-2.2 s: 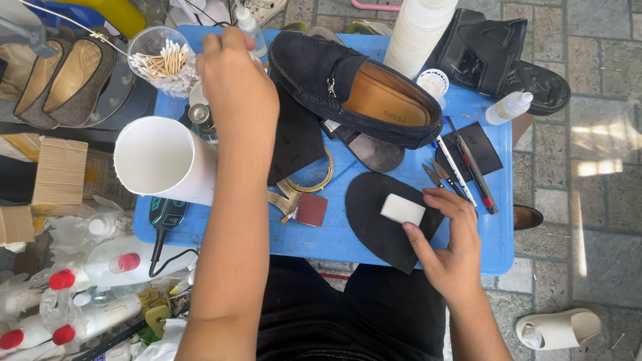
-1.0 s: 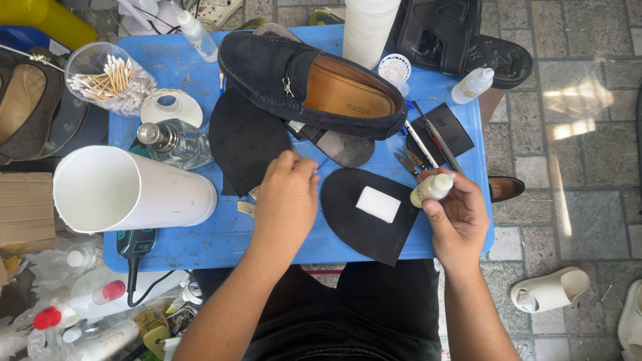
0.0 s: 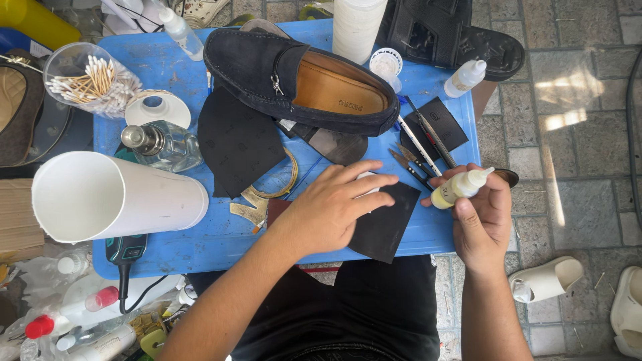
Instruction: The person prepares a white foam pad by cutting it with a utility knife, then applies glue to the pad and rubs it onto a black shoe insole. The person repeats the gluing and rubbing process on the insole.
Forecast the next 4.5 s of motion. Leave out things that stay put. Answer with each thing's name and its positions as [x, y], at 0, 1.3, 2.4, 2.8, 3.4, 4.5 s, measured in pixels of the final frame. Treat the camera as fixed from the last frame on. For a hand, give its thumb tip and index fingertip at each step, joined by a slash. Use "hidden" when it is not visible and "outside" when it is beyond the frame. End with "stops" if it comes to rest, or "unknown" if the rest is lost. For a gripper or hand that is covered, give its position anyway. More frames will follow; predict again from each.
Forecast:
white foam pad: [367, 183] [377, 193] [388, 195] stops
small yellowish glue bottle: [458, 188] [440, 188] [526, 182] [546, 170] [496, 177] [496, 260]
left hand: [360, 212]/[385, 202] [374, 211]/[373, 182] [387, 212]/[384, 180] [388, 211]/[384, 181] [387, 210]/[382, 177] [387, 214]/[385, 181]
right hand: [460, 201]/[473, 170] [436, 202]/[486, 160] [517, 195]/[589, 166] [543, 185]/[610, 161] [491, 192]/[575, 151] [492, 279]/[478, 227]

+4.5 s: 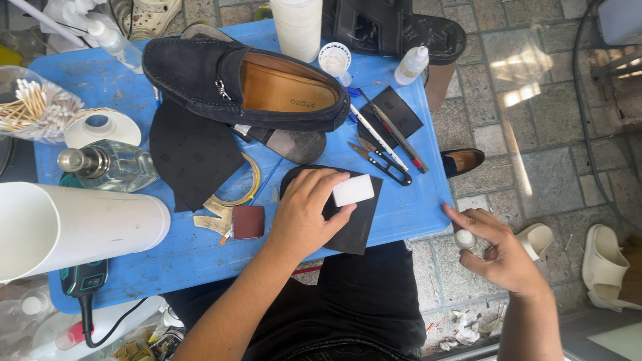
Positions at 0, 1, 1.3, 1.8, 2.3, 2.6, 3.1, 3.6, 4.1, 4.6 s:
white foam pad: [353, 190] [383, 189] [400, 191] [415, 194] [414, 193] [414, 195] [414, 194] [408, 192] [396, 191] [391, 186]
small yellowish glue bottle: [465, 239] [482, 218] [464, 209] [468, 193] [468, 192] [469, 192] [468, 189] [463, 187] [448, 186] [446, 187]
left hand: [353, 208]/[346, 176] [381, 208]/[376, 174] [393, 208]/[395, 177] [410, 210]/[408, 178] [410, 211]/[406, 179] [410, 211]/[406, 179] [410, 211]/[406, 180] [404, 210]/[400, 180] [392, 210]/[388, 178] [390, 206]/[384, 174]
right hand: [464, 258]/[445, 209] [471, 235]/[497, 197] [451, 221]/[467, 197] [458, 205]/[469, 184] [462, 202]/[471, 185] [463, 202]/[472, 185] [463, 197]/[471, 182] [458, 196]/[464, 178] [442, 197]/[450, 178] [441, 196]/[447, 181]

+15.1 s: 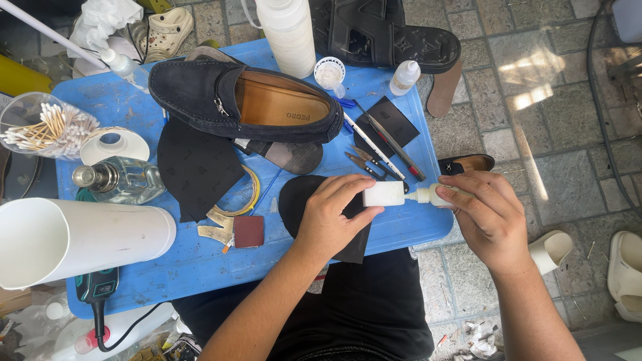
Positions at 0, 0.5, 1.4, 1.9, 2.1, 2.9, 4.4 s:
small yellowish glue bottle: [435, 196] [437, 198] [439, 193] [440, 192] [440, 194] [448, 195] [447, 201]
right hand: [441, 200]/[439, 188] [442, 201]/[440, 190] [442, 197]/[444, 186] [443, 195]/[445, 184] [443, 197]/[444, 187] [435, 208]/[453, 185] [443, 207]/[450, 193]

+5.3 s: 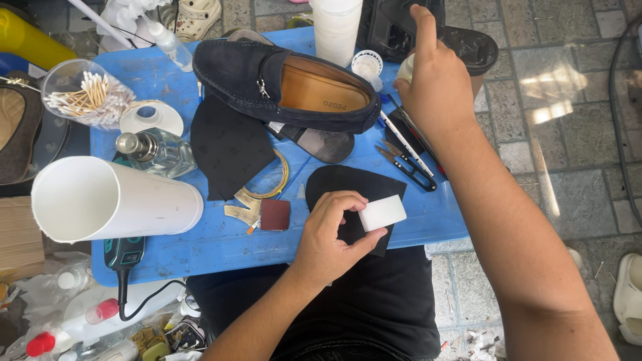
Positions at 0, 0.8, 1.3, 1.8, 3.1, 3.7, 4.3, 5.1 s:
white foam pad: [382, 213] [407, 217] [432, 218] [451, 206] [404, 197] [411, 203] [461, 215] [426, 214]
black rounded insole piece: [354, 201] [354, 201] [354, 201] [366, 205] [410, 234] [403, 229] [401, 225] [395, 228]
left hand: [383, 232]/[362, 206] [420, 240]/[387, 230] [442, 237]/[417, 244] [368, 221]/[347, 204] [376, 204]/[368, 187] [368, 205]/[348, 200] [357, 204]/[339, 201] [353, 200]/[334, 198]
right hand: [399, 83]/[419, 8] [432, 235]/[440, 231] [432, 241]/[444, 222] [462, 226]/[467, 199] [403, 217]/[414, 192] [414, 220]/[421, 199] [460, 234]/[472, 210] [432, 234]/[444, 212]

